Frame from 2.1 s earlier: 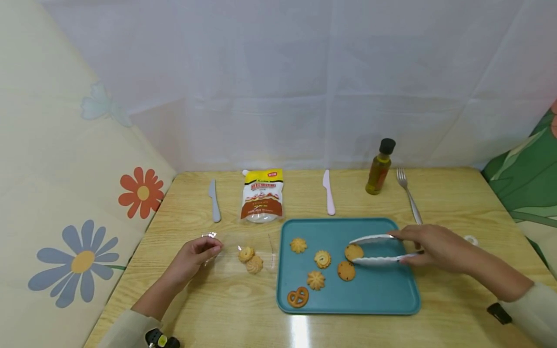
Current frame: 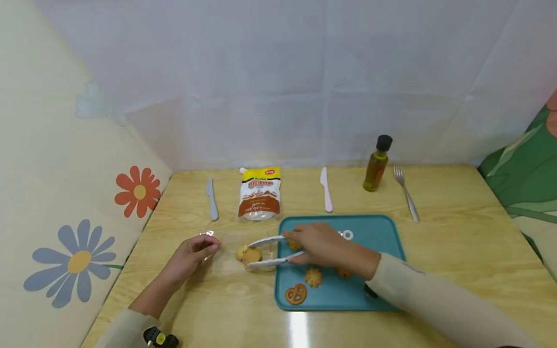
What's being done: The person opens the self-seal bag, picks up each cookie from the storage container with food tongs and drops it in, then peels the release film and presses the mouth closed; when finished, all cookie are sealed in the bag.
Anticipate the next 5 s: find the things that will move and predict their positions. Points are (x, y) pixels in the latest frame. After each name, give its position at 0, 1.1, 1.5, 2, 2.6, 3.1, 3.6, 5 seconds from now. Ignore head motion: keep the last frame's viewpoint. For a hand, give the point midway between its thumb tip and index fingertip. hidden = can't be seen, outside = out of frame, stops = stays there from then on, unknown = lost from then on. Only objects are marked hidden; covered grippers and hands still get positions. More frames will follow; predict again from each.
white food tongs: (285, 248) (274, 247) (297, 245) (345, 248) (372, 265) (375, 266) (372, 263) (296, 247)
round golden cookie with dark specks: (252, 256) (232, 257) stops
round brown cookie: (344, 272) (344, 272) (344, 272) (344, 272) (344, 272) (344, 272) (341, 262) (268, 251)
right hand: (267, 247) (256, 244) (278, 242) (326, 245) (353, 262) (357, 265) (354, 261) (277, 245)

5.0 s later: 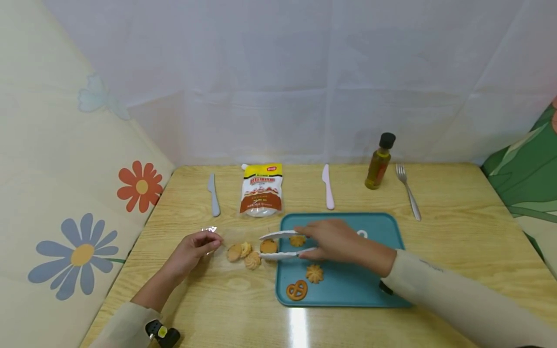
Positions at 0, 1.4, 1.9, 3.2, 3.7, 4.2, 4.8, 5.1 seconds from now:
white food tongs: (298, 244) (278, 242) (295, 241) (325, 237) stops
round brown cookie: (269, 247) (243, 247) stops
right hand: (278, 242) (260, 239) (276, 239) (305, 236) stops

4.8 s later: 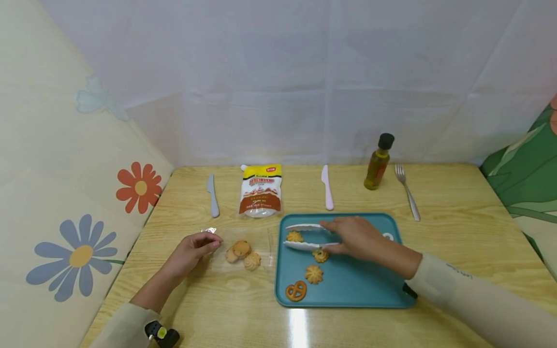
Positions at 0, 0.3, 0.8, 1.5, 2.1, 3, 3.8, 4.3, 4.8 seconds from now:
white food tongs: (322, 237) (321, 237) (314, 237) (303, 236) (298, 245) (273, 244) (277, 244) (284, 242) (303, 243)
yellow flower-shaped cookie: (294, 238) (293, 238) (285, 239) (274, 238) (270, 248) (246, 248) stops
right hand: (302, 235) (301, 235) (294, 235) (284, 235) (280, 243) (255, 242) (258, 242) (267, 240) (285, 243)

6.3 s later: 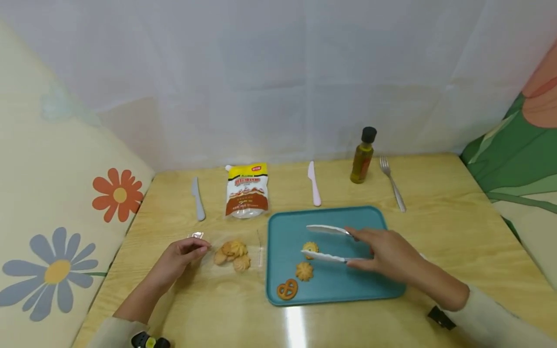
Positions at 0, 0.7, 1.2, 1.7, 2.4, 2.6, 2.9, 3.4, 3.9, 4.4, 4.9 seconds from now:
white food tongs: (345, 246) (344, 247) (340, 248) (340, 249) (340, 249) (340, 249) (339, 245) (327, 244) (306, 243) (284, 245) (268, 244)
pale swirl ring cookie: (310, 249) (310, 249) (310, 249) (310, 249) (311, 248) (311, 248) (309, 245) (297, 243) (277, 245) (255, 248) (242, 248)
right hand: (326, 245) (326, 244) (321, 246) (321, 247) (322, 248) (322, 247) (320, 244) (308, 242) (288, 242) (265, 243) (250, 242)

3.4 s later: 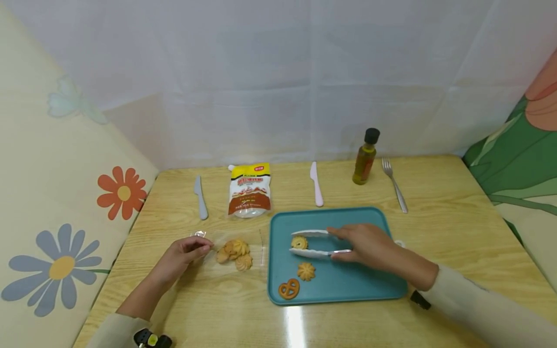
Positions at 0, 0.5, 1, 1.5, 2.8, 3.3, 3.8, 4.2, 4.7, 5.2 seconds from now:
white food tongs: (329, 244) (309, 242) (286, 244) (270, 243) (280, 242) (297, 248) (314, 250) (327, 257) (338, 265) (338, 267)
pale swirl ring cookie: (299, 243) (279, 244) (257, 247) (244, 247) stops
right hand: (310, 242) (290, 241) (267, 242) (252, 241) (263, 239) (279, 246) (297, 250) (311, 255) (321, 263) (322, 264)

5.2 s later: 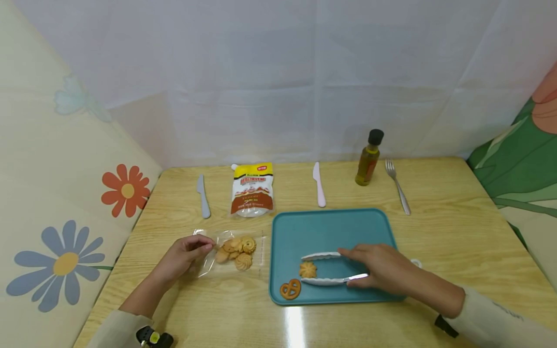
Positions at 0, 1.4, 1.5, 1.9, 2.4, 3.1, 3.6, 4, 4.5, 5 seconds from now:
white food tongs: (340, 268) (330, 256) (328, 255) (317, 247) (291, 243) (266, 245) (265, 246) (269, 245) (285, 243) (304, 251)
golden ridged rosette cookie: (307, 270) (299, 259) (296, 257) (285, 250) (259, 247) (237, 250) stops
right hand: (323, 265) (314, 255) (312, 253) (300, 246) (272, 242) (250, 243) (249, 244) (252, 242) (267, 241) (288, 250)

